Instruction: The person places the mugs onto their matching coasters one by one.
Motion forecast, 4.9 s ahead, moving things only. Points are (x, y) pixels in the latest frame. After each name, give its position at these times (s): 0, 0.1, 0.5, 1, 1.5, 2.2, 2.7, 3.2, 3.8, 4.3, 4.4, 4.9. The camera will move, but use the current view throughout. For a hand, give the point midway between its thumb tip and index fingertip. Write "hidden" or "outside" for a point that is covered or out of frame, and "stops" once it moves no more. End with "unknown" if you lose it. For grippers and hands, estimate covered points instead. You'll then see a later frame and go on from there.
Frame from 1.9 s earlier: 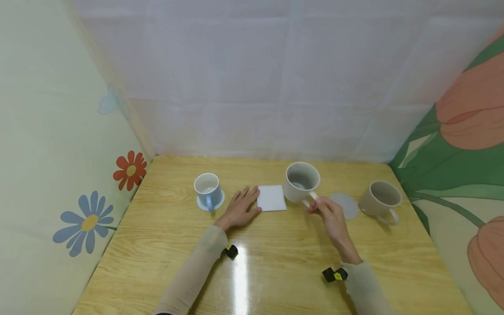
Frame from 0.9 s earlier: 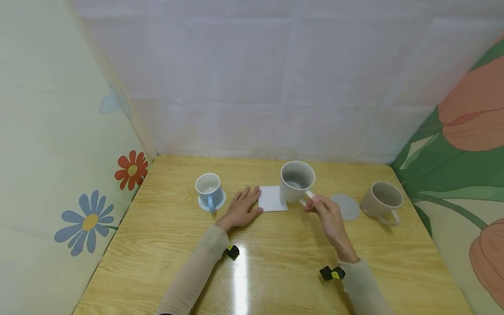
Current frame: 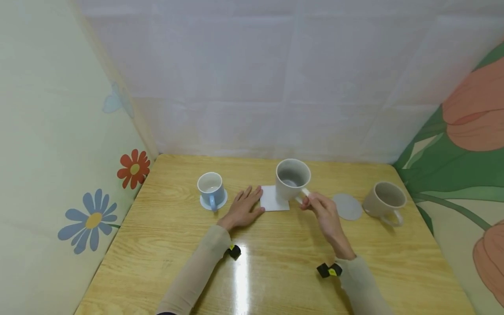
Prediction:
white mug: (292, 179) (291, 180) (291, 179) (288, 177) (287, 177) (285, 178) (283, 180) (281, 181) stops
right hand: (311, 201) (311, 201) (309, 201) (308, 199) (305, 199) (302, 199) (300, 201) (298, 202) (296, 203) stops

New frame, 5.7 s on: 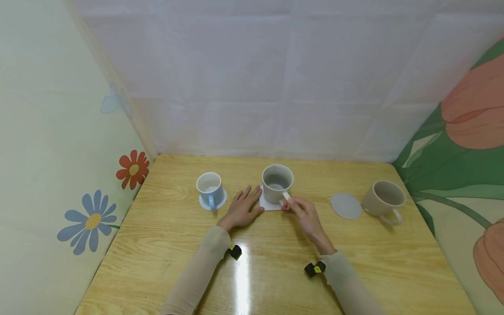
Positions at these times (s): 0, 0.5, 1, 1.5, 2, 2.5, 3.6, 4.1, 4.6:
right hand: (291, 203) (289, 204) (289, 204) (288, 206) (288, 207) (291, 207) (306, 205) (319, 203) (334, 201)

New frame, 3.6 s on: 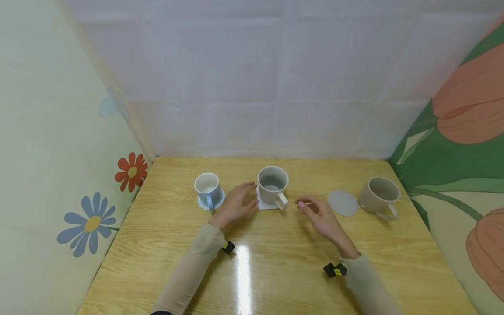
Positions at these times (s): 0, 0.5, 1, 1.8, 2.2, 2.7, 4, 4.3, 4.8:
left hand: (261, 193) (260, 187) (266, 180) (296, 179) (307, 182) (318, 184) (335, 189) (339, 189) (341, 198)
right hand: (303, 202) (315, 200) (330, 198) (355, 192) (367, 193) (383, 192) (405, 194) (407, 198) (412, 204)

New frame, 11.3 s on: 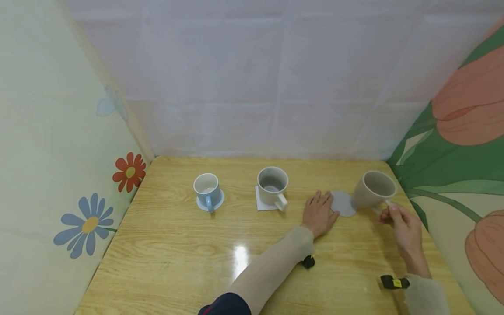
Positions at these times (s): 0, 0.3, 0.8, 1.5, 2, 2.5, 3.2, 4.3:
beige-gray mug: (374, 190) (372, 190) (371, 190) (368, 189) (366, 189) (363, 189) (361, 191) (355, 191)
right hand: (393, 210) (392, 210) (390, 210) (388, 210) (386, 210) (382, 209) (379, 211) (372, 212)

